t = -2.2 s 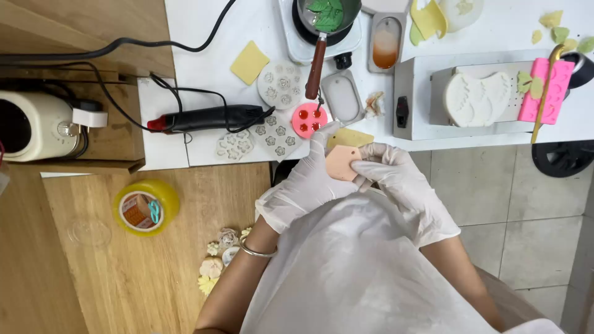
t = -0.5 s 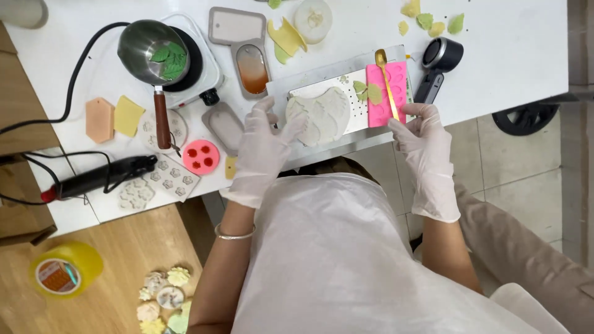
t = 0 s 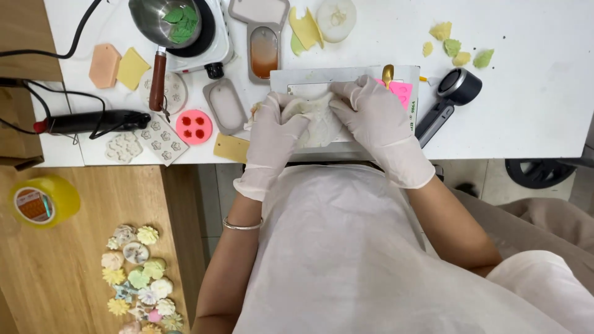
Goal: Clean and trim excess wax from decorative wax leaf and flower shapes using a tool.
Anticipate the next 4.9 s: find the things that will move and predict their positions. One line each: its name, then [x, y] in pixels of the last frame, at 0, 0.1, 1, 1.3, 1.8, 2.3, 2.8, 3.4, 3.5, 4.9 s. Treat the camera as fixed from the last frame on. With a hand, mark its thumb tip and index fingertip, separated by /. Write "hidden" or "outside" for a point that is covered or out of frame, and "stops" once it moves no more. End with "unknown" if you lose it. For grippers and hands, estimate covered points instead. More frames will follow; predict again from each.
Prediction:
white silicone leaf mold: [314, 119] [310, 119] [312, 114] [305, 107] [303, 108] [298, 110] [305, 115] [304, 120] [302, 121] [300, 115]
left hand: [307, 118]/[297, 105] [306, 115]/[298, 105] [298, 107]/[296, 87] [309, 110]/[307, 80] [308, 108]/[310, 88] [300, 110]/[305, 88] [307, 115]/[301, 77] [312, 114]/[317, 99] [313, 106]/[315, 95] [302, 122]/[308, 84]
right hand: [334, 104]/[335, 84] [330, 106]/[328, 87] [366, 97]/[358, 80] [333, 97]/[339, 79] [324, 95]/[323, 100] [317, 106]/[315, 98] [316, 113]/[319, 107] [316, 94]/[315, 89] [317, 94]/[314, 92] [336, 87]/[333, 79]

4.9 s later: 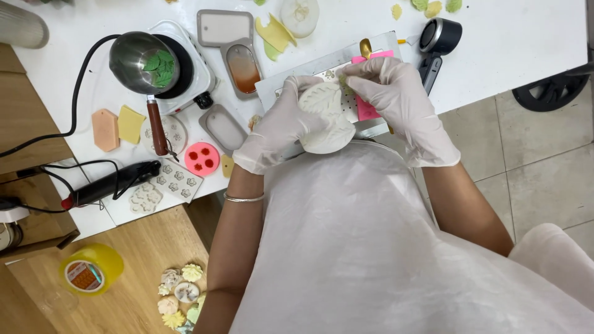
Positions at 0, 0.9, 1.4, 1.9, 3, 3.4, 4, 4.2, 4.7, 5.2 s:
white silicone leaf mold: [325, 118] [322, 106] [319, 108] [337, 106] [321, 102] [320, 102] [318, 110] [317, 113] [320, 110] [320, 97]
black handheld fan: [434, 51] [440, 49] [494, 46] [485, 39] [476, 38] stops
left hand: [328, 124]/[321, 85] [311, 85]/[312, 76] [308, 87]/[306, 78] [313, 95]/[322, 78] [312, 117]/[311, 68] [310, 118]/[311, 69] [310, 99]/[313, 86] [311, 98]/[316, 89] [313, 105]/[315, 90] [308, 96]/[305, 82]
right hand: [350, 80]/[344, 73] [449, 38]/[476, 34] [477, 54]/[489, 58] [472, 45]/[506, 42] [317, 98]/[325, 95] [317, 97]/[322, 91] [323, 83]/[326, 79] [327, 86]/[330, 85] [331, 82]/[334, 79] [325, 90]/[335, 89]

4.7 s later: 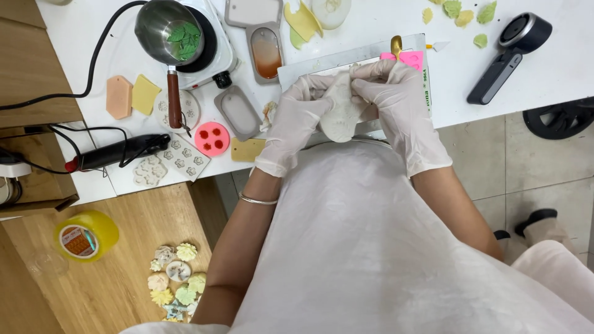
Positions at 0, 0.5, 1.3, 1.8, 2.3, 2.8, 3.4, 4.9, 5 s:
white silicone leaf mold: [340, 107] [341, 93] [332, 105] [334, 106] [335, 108] [336, 108] [336, 88] [346, 99] [349, 100]
left hand: [333, 101]/[337, 85] [329, 91]/[329, 76] [335, 80]/[340, 73] [336, 74]/[343, 78] [335, 75]/[343, 78] [331, 76]/[338, 78] [328, 71]/[326, 61] [348, 86]/[342, 70] [347, 85]/[339, 68]
right hand: [355, 79]/[358, 77] [348, 87]/[357, 87] [345, 85]/[346, 71] [347, 87]/[349, 69] [348, 93]/[349, 76] [350, 98]/[347, 72] [340, 105]/[353, 77] [352, 118]/[350, 103] [354, 115]/[351, 99]

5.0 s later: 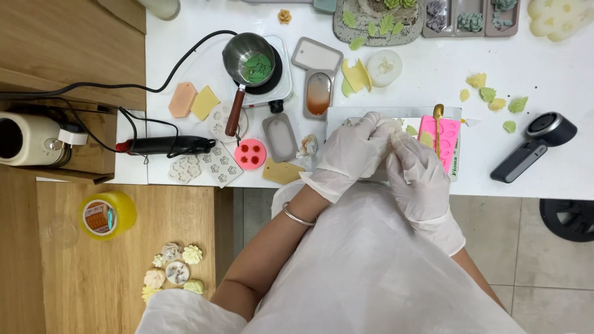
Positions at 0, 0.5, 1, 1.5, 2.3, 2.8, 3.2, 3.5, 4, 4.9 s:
white silicone leaf mold: [382, 144] [388, 142] [392, 145] [384, 150] [359, 139] [365, 133] stops
black handheld fan: [537, 144] [537, 144] [537, 144] [537, 144] [537, 144] [537, 144] [537, 144] [537, 144] [537, 144] [562, 137]
left hand: [385, 130]/[379, 116] [390, 128]/[387, 121] [398, 136]/[392, 133] [388, 134]/[386, 125] [351, 122]/[352, 113] [368, 133]/[354, 88] [512, 217]/[504, 205] [549, 256]/[545, 254] [575, 160]/[551, 120] [551, 167]/[550, 153]
right hand: [387, 156]/[387, 142] [395, 159]/[399, 149] [409, 142]/[410, 132] [407, 143]/[411, 130] [392, 150]/[403, 132] [413, 152]/[423, 137] [568, 116]/[577, 77] outside [543, 179]/[539, 176] [534, 143]/[546, 151]

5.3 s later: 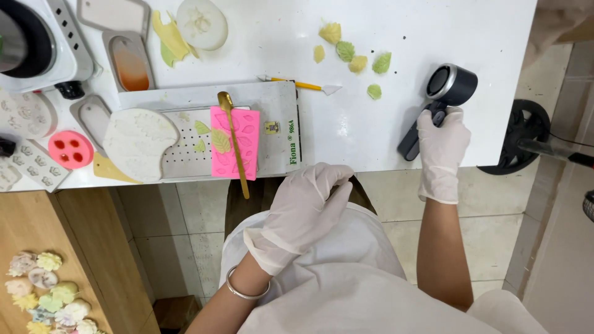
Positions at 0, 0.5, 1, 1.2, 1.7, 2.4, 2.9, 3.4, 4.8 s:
green wax leaf: [345, 51] [345, 51] [346, 54] [360, 49] [364, 100] [294, 191] [227, 201] [161, 169] [160, 154]
yellow sculpting tool with white tips: [299, 84] [299, 84] [299, 84] [299, 84] [299, 84] [293, 89] [305, 94] [307, 188] [189, 191]
left hand: [344, 189]/[347, 175] [334, 204]/[333, 192] [315, 209]/[312, 195] [318, 209]/[319, 196] [343, 147]/[327, 110] [290, 198]/[291, 191] [222, 212]/[221, 199] [147, 193]/[151, 147] [118, 165]/[141, 130]
right hand: [426, 111]/[438, 111] [358, 60]/[375, 49] [343, 59]/[355, 57] [364, 42]/[372, 48] [379, 96]/[390, 83] [312, 88]/[312, 75] [323, 108]/[326, 105] [314, 162]/[317, 127] [221, 176]/[220, 156]

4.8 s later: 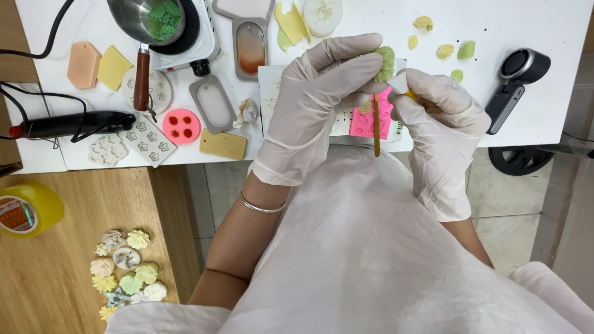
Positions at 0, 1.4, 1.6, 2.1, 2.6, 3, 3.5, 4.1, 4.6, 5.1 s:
yellow sculpting tool with white tips: [411, 94] [410, 96] [409, 96] [401, 91] [397, 92] [396, 94] [395, 93] [402, 94] stops
left hand: [368, 64]/[375, 41] [378, 71]/[381, 52] [379, 70]/[381, 51] [371, 69]/[373, 44] [371, 70]/[378, 53] [372, 72]/[379, 50] [369, 72]/[374, 55] [374, 79]/[379, 56] stops
right hand: [399, 101]/[410, 78] [400, 98]/[403, 77] [400, 96]/[405, 77] [409, 93]/[406, 77] [401, 99]/[400, 89] [399, 103]/[398, 91] [399, 102]/[399, 86] [403, 101]/[406, 85] stops

